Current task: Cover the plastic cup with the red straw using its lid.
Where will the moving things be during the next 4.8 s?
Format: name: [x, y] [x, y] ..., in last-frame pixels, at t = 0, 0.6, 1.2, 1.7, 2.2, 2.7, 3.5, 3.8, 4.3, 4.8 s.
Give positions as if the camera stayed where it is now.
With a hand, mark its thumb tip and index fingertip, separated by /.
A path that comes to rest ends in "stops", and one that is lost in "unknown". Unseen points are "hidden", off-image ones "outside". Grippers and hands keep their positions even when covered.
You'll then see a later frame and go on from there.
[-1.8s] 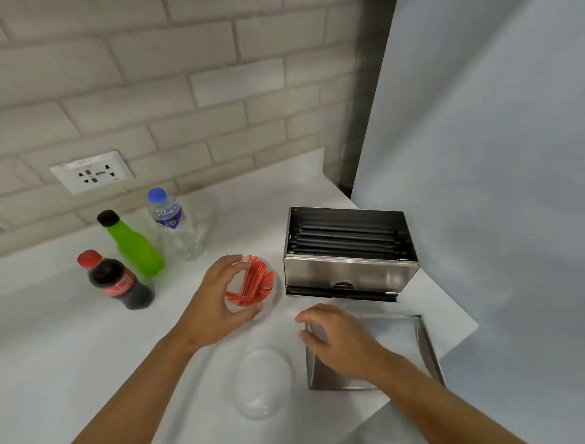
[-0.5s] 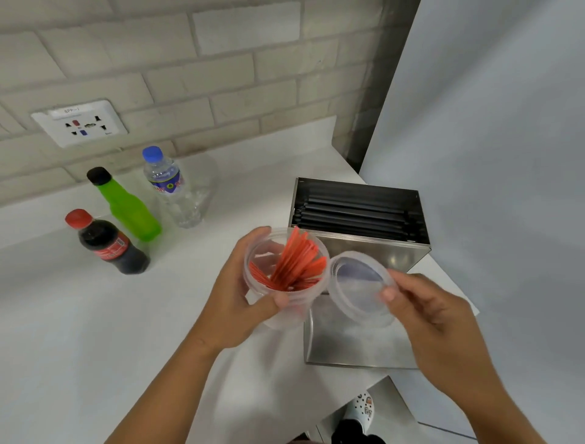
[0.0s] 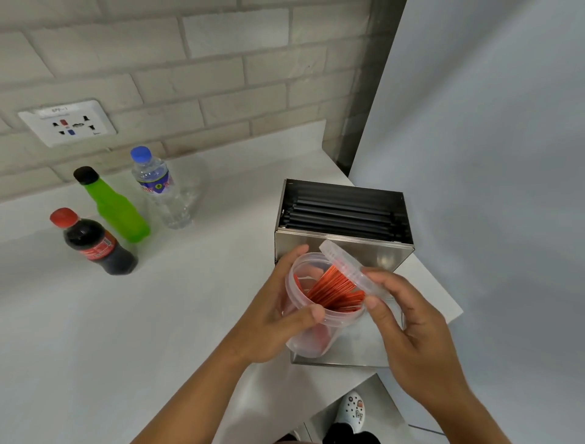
clear plastic cup with red straws: [320, 305] [324, 325] [330, 326] [331, 327] [339, 335] [335, 334] [341, 314] [348, 292] [333, 295] [330, 274]
clear round plastic lid: [355, 272] [340, 282] [342, 283] [344, 284] [350, 288] [350, 283] [363, 268] [373, 256] [369, 276] [374, 261]
left hand: [329, 306]/[310, 250] [325, 279]/[318, 239] [322, 277]/[321, 241] [332, 277]/[329, 250] [344, 291]/[348, 262] [336, 272]/[345, 255] [326, 251]/[333, 225] [320, 261]/[344, 262] [334, 279]/[335, 255] [308, 256]/[314, 240]
right hand: [369, 295]/[360, 271] [351, 312]/[349, 276] [351, 305]/[353, 272] [357, 302]/[352, 273] [360, 301]/[359, 276] [372, 292]/[365, 265] [378, 286]/[369, 259] [375, 287]/[382, 252] [352, 287]/[356, 221] [348, 265]/[367, 219]

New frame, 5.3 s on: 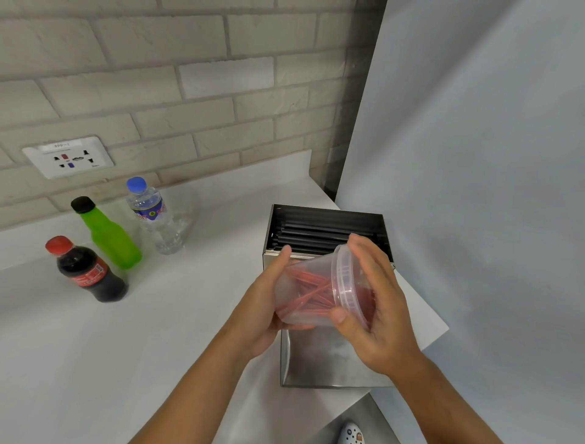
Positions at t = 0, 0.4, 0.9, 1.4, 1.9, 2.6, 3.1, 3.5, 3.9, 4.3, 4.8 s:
clear plastic cup with red straws: [315, 292] [320, 290] [320, 288] [315, 277] [312, 283] [311, 284] [317, 305] [287, 312] [213, 316] stops
clear round plastic lid: [351, 287] [351, 285] [352, 281] [343, 261] [339, 268] [336, 270] [332, 297] [287, 307] [212, 303] [202, 307] [202, 307]
left hand: [289, 245]/[322, 264] [291, 252]/[314, 260] [293, 247]/[323, 259] [284, 252]/[302, 257] [291, 245]/[310, 255] [289, 251]/[305, 262] [282, 272]/[289, 268] [254, 292]/[278, 287] [179, 300]/[192, 297] [175, 300]/[170, 287] [283, 336]/[288, 326]
right hand: [332, 296]/[348, 241] [334, 292]/[349, 241] [336, 292]/[349, 238] [330, 267]/[337, 222] [327, 276]/[334, 225] [322, 277]/[328, 229] [352, 261]/[331, 275] [308, 284]/[298, 295] [237, 301]/[232, 303] [240, 302]/[242, 289] [358, 312]/[357, 299]

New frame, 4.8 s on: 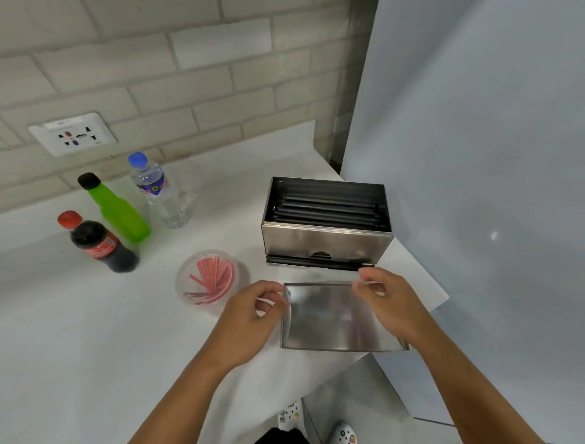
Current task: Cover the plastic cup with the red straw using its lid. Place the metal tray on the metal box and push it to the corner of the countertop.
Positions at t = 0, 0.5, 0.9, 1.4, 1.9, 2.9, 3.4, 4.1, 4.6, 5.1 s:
stainless steel tray: [341, 317] [346, 318] [353, 302] [358, 285] [345, 221] [331, 195] stops
left hand: [281, 302]/[285, 292] [309, 309]/[299, 291] [321, 307]/[301, 265] [324, 283]/[302, 245] [289, 198]/[263, 186] [291, 185]/[277, 192] [291, 184]/[278, 198] [304, 200]/[290, 178] [336, 233]/[331, 183] [330, 236]/[332, 186]
right hand: [356, 281]/[356, 269] [379, 306]/[394, 289] [389, 294]/[393, 289] [397, 299]/[392, 293] [401, 255]/[410, 241] [382, 195]/[388, 218] [378, 193]/[373, 207] [377, 199]/[372, 194] [369, 217]/[365, 189] [368, 242]/[368, 194]

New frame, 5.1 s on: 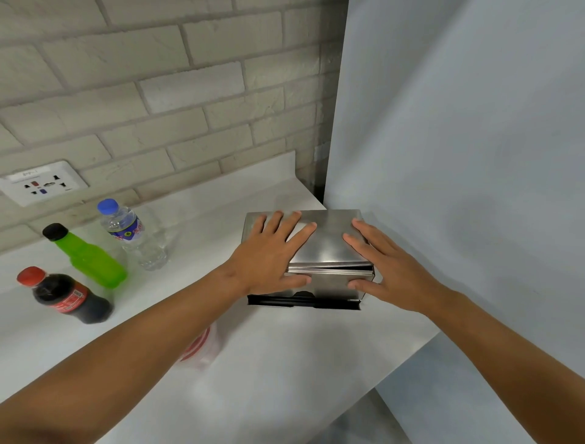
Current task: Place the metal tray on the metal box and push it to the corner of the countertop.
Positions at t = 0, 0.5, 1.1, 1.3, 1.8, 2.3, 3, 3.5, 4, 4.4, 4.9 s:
stainless steel tray: [307, 238] [308, 242] [306, 242] [306, 242] [309, 242] [308, 241] [306, 242] [304, 242] [303, 243] [303, 241] [292, 218]
metal straw dispenser box: [306, 265] [306, 265] [306, 265] [306, 265] [306, 265] [306, 265] [306, 265] [305, 263] [305, 263] [304, 262] [296, 238]
left hand: [310, 277]/[310, 223] [313, 275]/[317, 228] [325, 276]/[341, 255] [326, 276]/[341, 257] [298, 247]/[295, 226] [273, 246]/[279, 233] [257, 254]/[248, 228] [257, 253]/[246, 226] [256, 253]/[243, 230] [256, 253]/[244, 230] [254, 240]/[235, 219]
right hand: [350, 281]/[346, 232] [354, 278]/[352, 237] [367, 280]/[365, 256] [364, 278]/[363, 259] [337, 249]/[344, 224] [330, 246]/[335, 225] [293, 249]/[293, 224] [325, 264]/[359, 226] [320, 270]/[350, 233] [325, 268]/[352, 228] [318, 235]/[337, 193]

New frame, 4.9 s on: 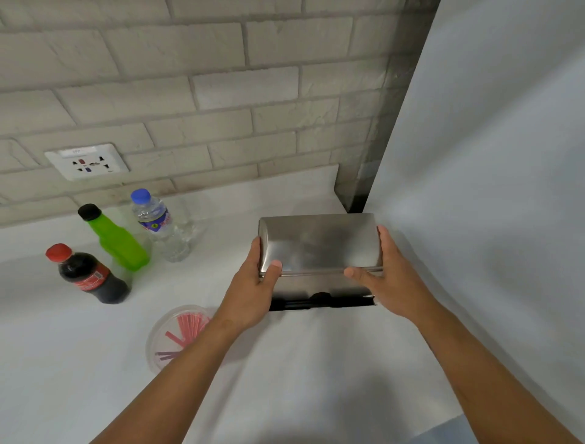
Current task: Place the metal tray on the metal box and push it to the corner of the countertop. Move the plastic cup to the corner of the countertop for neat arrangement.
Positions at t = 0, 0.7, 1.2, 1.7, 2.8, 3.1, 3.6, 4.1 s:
clear plastic cup with red straws: [185, 340] [185, 340] [185, 340] [185, 340] [180, 343] [197, 309] [220, 244] [222, 225]
clear round plastic lid: [180, 338] [180, 338] [180, 338] [180, 338] [167, 342] [186, 306] [214, 234] [216, 215]
stainless steel tray: [320, 244] [305, 189] [301, 180] stops
metal straw dispenser box: [320, 263] [308, 211] [303, 201] stops
left hand: [275, 260]/[260, 233] [271, 205]/[261, 191] [270, 197]/[261, 184] [257, 228]/[251, 216] [162, 371]/[167, 311] [183, 333]/[182, 282] [206, 253]/[199, 228] [208, 229]/[199, 207]
right hand: [344, 269]/[375, 225] [328, 202]/[349, 170] [324, 194]/[342, 161] [324, 219]/[341, 191] [188, 370]/[205, 322] [206, 332]/[222, 293] [230, 253]/[229, 227] [226, 233]/[229, 212]

